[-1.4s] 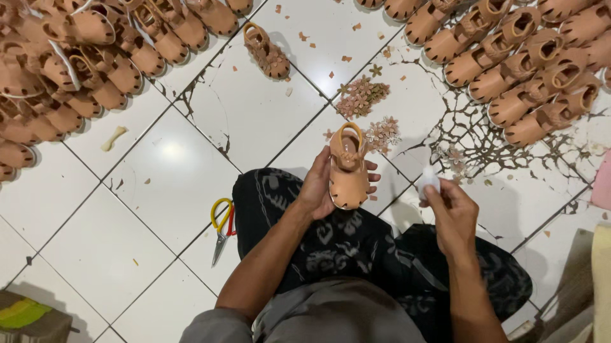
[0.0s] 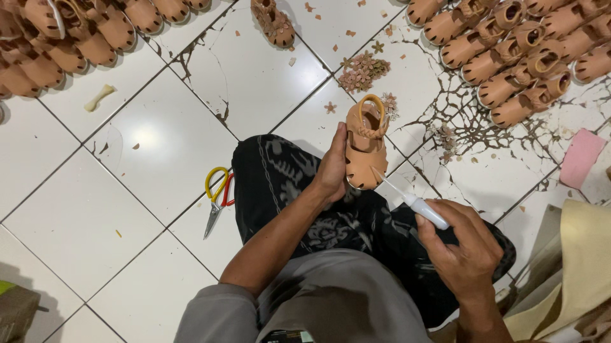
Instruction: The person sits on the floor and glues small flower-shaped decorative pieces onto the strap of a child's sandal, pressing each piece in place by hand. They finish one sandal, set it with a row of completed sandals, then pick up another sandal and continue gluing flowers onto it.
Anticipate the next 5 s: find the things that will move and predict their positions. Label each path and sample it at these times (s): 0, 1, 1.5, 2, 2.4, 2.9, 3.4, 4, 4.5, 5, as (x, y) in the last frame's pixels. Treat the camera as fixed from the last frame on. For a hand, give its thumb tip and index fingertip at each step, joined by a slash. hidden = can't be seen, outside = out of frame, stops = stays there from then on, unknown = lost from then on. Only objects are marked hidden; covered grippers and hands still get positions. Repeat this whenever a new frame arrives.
tan child's sandal: (366, 148) (367, 150) (366, 151) (363, 151) (363, 151) (349, 151) (332, 158) (328, 161) (323, 161) (313, 159)
small white glue bottle: (425, 210) (426, 208) (427, 207) (428, 209) (430, 208) (427, 210) (410, 142) (410, 130) stops
left hand: (341, 126)/(369, 127) (343, 128)/(369, 130) (342, 130)/(368, 130) (340, 128)/(371, 133) (340, 128)/(371, 134) (326, 128)/(358, 136) (312, 136)/(341, 137) (308, 140)/(335, 142) (301, 142)/(327, 142) (291, 142)/(319, 142)
right hand: (421, 212)/(433, 198) (421, 212)/(434, 198) (419, 214)/(432, 199) (419, 214)/(432, 200) (418, 214)/(431, 199) (416, 218)/(425, 204) (393, 149)/(403, 149) (387, 150)/(395, 148) (356, 109)/(364, 96) (349, 95)/(352, 83)

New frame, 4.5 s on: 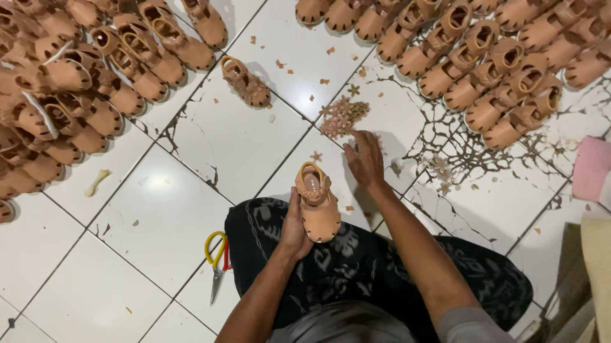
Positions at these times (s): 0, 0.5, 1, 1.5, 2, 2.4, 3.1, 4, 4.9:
tan child's sandal: (318, 205) (309, 204) (299, 211) (289, 211) (313, 211) (309, 212) (280, 213) (282, 208) (288, 210)
pile of tan flower cutouts: (343, 116) (343, 116) (339, 118) (330, 141) (483, 182) (480, 191) stops
small bunch of tan flower cutouts: hidden hidden hidden (305, 132) (305, 132) (305, 132) (302, 137) (328, 151) (335, 173)
left hand: (293, 190)/(320, 185) (284, 190)/(313, 185) (273, 197)/(301, 191) (266, 194)/(296, 188) (293, 190)/(322, 186) (285, 193)/(315, 188) (253, 197)/(287, 188) (255, 196)/(284, 186) (260, 194)/(295, 186)
right hand: (346, 145)/(352, 131) (337, 131)/(338, 119) (316, 123)/(326, 107) (315, 141)/(320, 141) (467, 163)/(473, 168) (474, 167)/(503, 162) (305, 152)/(285, 133) (315, 132)/(318, 106) (338, 182)/(324, 169)

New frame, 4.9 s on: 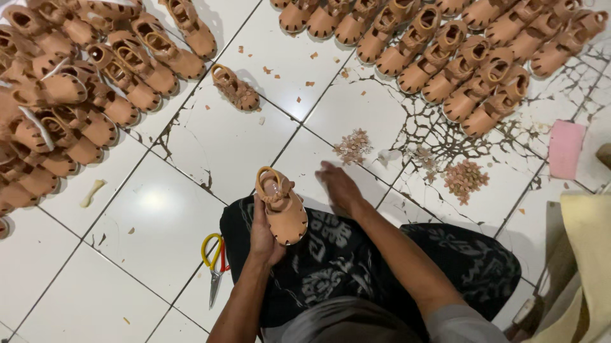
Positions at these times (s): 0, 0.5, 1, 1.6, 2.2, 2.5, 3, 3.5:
tan child's sandal: (283, 209) (297, 208) (312, 206) (324, 204) (342, 199) (352, 198) stops
small bunch of tan flower cutouts: (327, 173) (442, 175) (455, 179) hidden hidden hidden hidden hidden
single tan flower cutout: hidden hidden hidden hidden (474, 184) (400, 220) (377, 230) (361, 224)
left hand: (255, 194)/(288, 185) (277, 190)/(306, 185) (291, 186)/(320, 183) (303, 187)/(332, 187) (318, 180)/(350, 185) (328, 181)/(361, 186) (327, 182)/(360, 184) (328, 186)/(353, 180)
right hand: (330, 182)/(316, 170) (429, 170)/(427, 162) (451, 176)/(456, 173) (444, 173)/(450, 169) (475, 178)/(476, 174) (411, 221)/(406, 210) (385, 232)/(382, 231) (369, 229)/(373, 232)

